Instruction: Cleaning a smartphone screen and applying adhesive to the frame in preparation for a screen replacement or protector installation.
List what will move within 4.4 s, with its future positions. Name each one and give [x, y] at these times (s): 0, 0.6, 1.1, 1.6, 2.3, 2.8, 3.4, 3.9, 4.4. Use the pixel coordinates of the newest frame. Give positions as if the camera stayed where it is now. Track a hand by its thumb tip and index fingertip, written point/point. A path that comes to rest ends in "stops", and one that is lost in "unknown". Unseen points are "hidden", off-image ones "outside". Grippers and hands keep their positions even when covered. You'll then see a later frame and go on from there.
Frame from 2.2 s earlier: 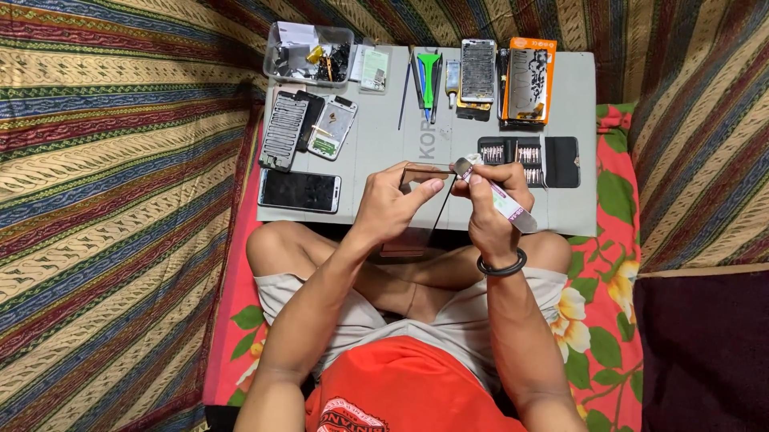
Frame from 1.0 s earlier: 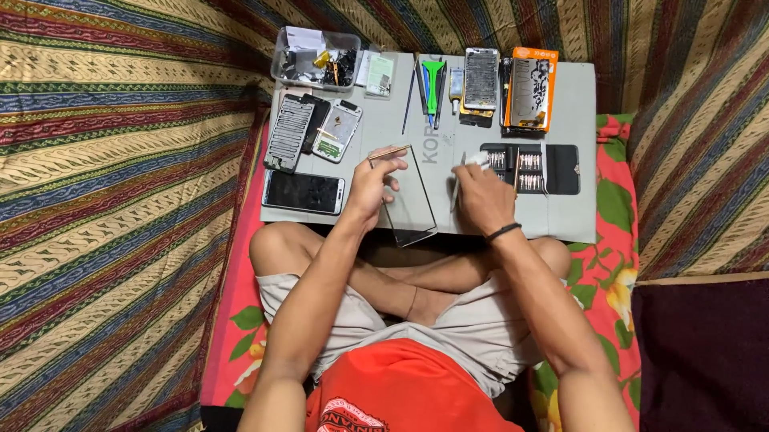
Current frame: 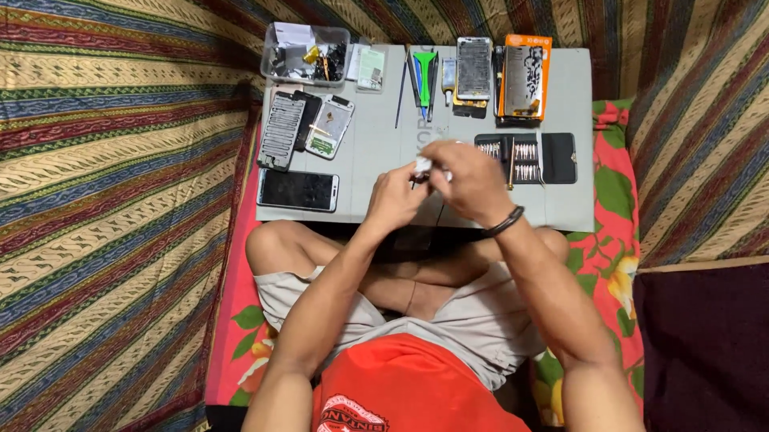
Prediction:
clear glass phone screen panel: [421, 208] [409, 197] [403, 194] [414, 203] [384, 179] [386, 139] [381, 141] [381, 145] [390, 144]
crumpled white tissue: [424, 166] [462, 149] [460, 149] [443, 169] [523, 158] [453, 170] [407, 189] [475, 157] [443, 191]
left hand: [431, 182]/[428, 182] [412, 175]/[414, 171] [410, 169]/[412, 162] [427, 177]/[431, 168] [393, 154]/[391, 149] [365, 112]/[369, 110] [355, 117]/[354, 118] [350, 122]/[347, 121] [362, 125]/[368, 119]
right hand: [433, 165]/[426, 155] [471, 149]/[468, 144] [466, 154]/[464, 145] [441, 164]/[442, 161] [530, 161]/[529, 156] [451, 167]/[454, 157] [414, 189]/[412, 185] [481, 152]/[479, 145] [449, 162]/[443, 170]

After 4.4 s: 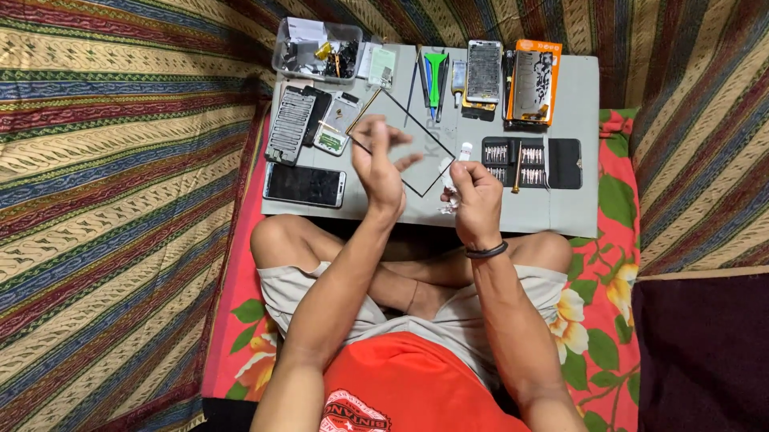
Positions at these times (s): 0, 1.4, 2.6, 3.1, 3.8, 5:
clear glass phone screen panel: [401, 143] [416, 180] [397, 155] [402, 160] stops
flat metal pry tool with white label: [463, 160] [463, 160] [463, 160] [463, 160] [463, 160] [476, 177]
crumpled white tissue: [449, 192] [550, 167] stops
yellow glue tube: [459, 78] [459, 78] [458, 78] [444, 160] [459, 171] [438, 183]
small white glue cap: [457, 101] [457, 101] hidden [462, 148] [463, 146] [449, 166]
left hand: [374, 122]/[379, 117] [413, 182]/[422, 163] [419, 191]/[421, 172] [425, 184]/[431, 172] [450, 185]/[450, 197] [424, 188]/[424, 193]
right hand: [457, 164]/[451, 171] [453, 197]/[455, 190] [466, 97]/[467, 87] [465, 150]/[458, 143] [454, 193]/[454, 180] [465, 201]/[472, 199]

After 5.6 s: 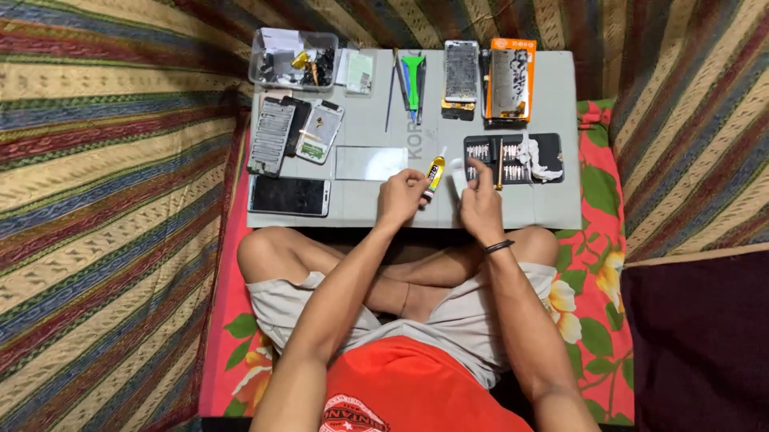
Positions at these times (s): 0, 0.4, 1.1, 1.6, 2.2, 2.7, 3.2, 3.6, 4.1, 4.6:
flat metal pry tool with white label: [460, 182] [460, 200] [436, 195] [433, 193] [429, 191] [443, 183] [430, 191] [429, 190] [448, 176] [436, 184]
yellow glue tube: [434, 178] [438, 176] [436, 177] [434, 174] [431, 172] [427, 175] [428, 171] [421, 172] [419, 171] [436, 178]
small white glue cap: [443, 151] [450, 155] [449, 154] [445, 151] [438, 148] [434, 150] [433, 147] [421, 148] [414, 147] [454, 160]
left hand: [426, 185]/[422, 181] [433, 201]/[439, 188] [431, 213]/[433, 196] [431, 220]/[430, 195] [432, 220]/[429, 195] [432, 224]/[430, 192] [431, 219]/[426, 192] [431, 220]/[426, 192] [430, 220]/[426, 189] [425, 226]/[426, 194]
right hand: [470, 195]/[467, 167] [453, 202]/[454, 192] [435, 197]/[435, 194] [432, 193]/[434, 192] [433, 188]/[437, 189] [439, 184]/[443, 182] [429, 190]/[433, 189] [429, 188]/[434, 189] [448, 177]/[448, 171] [438, 186]/[436, 181]

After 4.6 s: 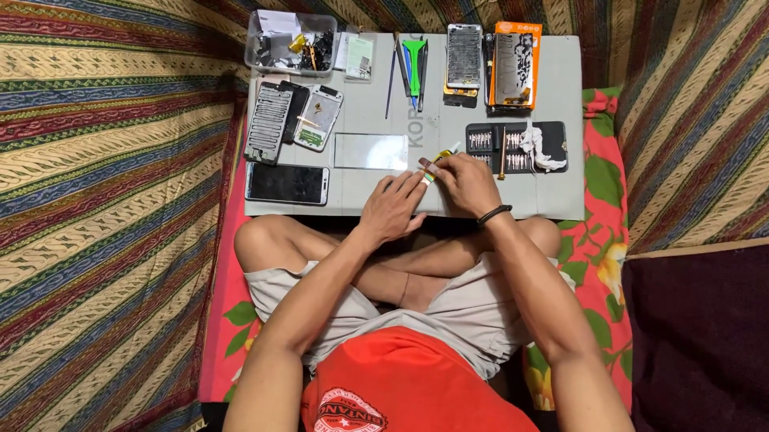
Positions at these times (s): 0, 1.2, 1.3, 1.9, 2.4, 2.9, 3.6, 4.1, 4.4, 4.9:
flat metal pry tool with white label: [437, 172] [429, 175] [429, 175] [437, 159] [430, 175] [432, 153] [443, 162] [430, 171] [436, 157] [429, 172]
yellow glue tube: [437, 164] [435, 165] [435, 165] [431, 171] [436, 164] [426, 171] [430, 161] [430, 160] [429, 163] [421, 162]
small white glue cap: [455, 146] [455, 146] [454, 146] [453, 146] [453, 146] [447, 143] [439, 138] [439, 137] [439, 137] [420, 136]
right hand: [439, 173]/[437, 168] [429, 176]/[438, 173] [430, 176]/[437, 172] [438, 162]/[447, 161] [432, 179]/[439, 176] [437, 156]/[443, 159] [441, 164]/[449, 162] [433, 173]/[440, 172] [438, 157]/[443, 156] [432, 171]/[438, 171]

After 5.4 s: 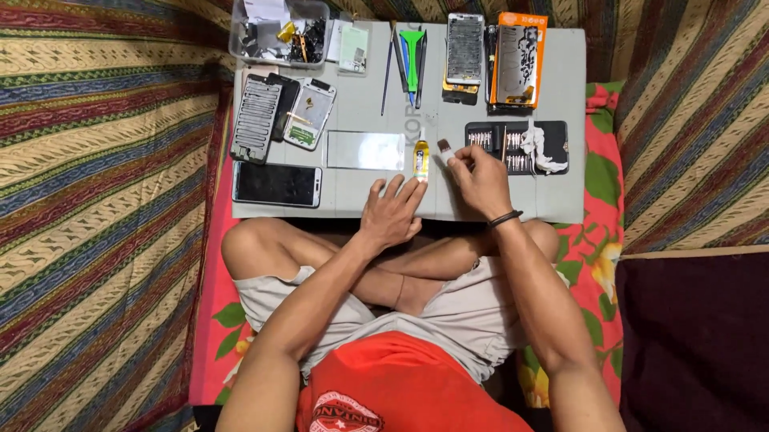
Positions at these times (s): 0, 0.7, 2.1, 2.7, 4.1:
flat metal pry tool with white label: [452, 160] [428, 175] [430, 153] [432, 164] [461, 186]
yellow glue tube: [421, 160] [434, 165] [423, 173] [428, 170] [446, 163]
small white glue cap: [422, 133] [451, 148] hidden [449, 150] [464, 139]
left hand: [415, 215]/[425, 180] [425, 210]/[424, 181] [421, 211]/[422, 182] [419, 213]/[422, 183] [444, 163]/[442, 159]
right hand: [453, 162]/[458, 161] [432, 182]/[436, 178] [436, 157]/[442, 163] [436, 171]/[444, 171] [456, 171]/[460, 165]

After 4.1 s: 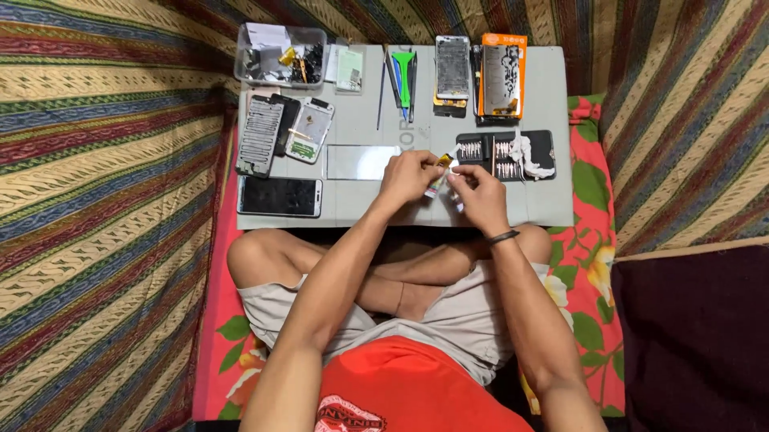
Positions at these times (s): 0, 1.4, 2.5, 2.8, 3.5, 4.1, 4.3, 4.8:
flat metal pry tool with white label: [455, 194] [456, 174] stops
yellow glue tube: [440, 173] [439, 193] [437, 197] [435, 192] [432, 196] [443, 192] [447, 190] [435, 181]
small white glue cap: [455, 150] [441, 176] [420, 177] [417, 182] [402, 180] hidden hidden hidden
left hand: [438, 173]/[436, 170] [438, 208]/[435, 199] [415, 172]/[411, 145] [425, 178]/[416, 171] [401, 159]/[389, 186] [387, 151]/[386, 158] [365, 138]/[363, 134] [355, 144]/[357, 134]
right hand: [450, 180]/[454, 175] [446, 195]/[440, 195] [432, 200]/[429, 201] [432, 198]/[430, 198] [429, 198]/[430, 199] [439, 194]/[440, 195] [446, 193]/[442, 192] [433, 182]/[427, 186]

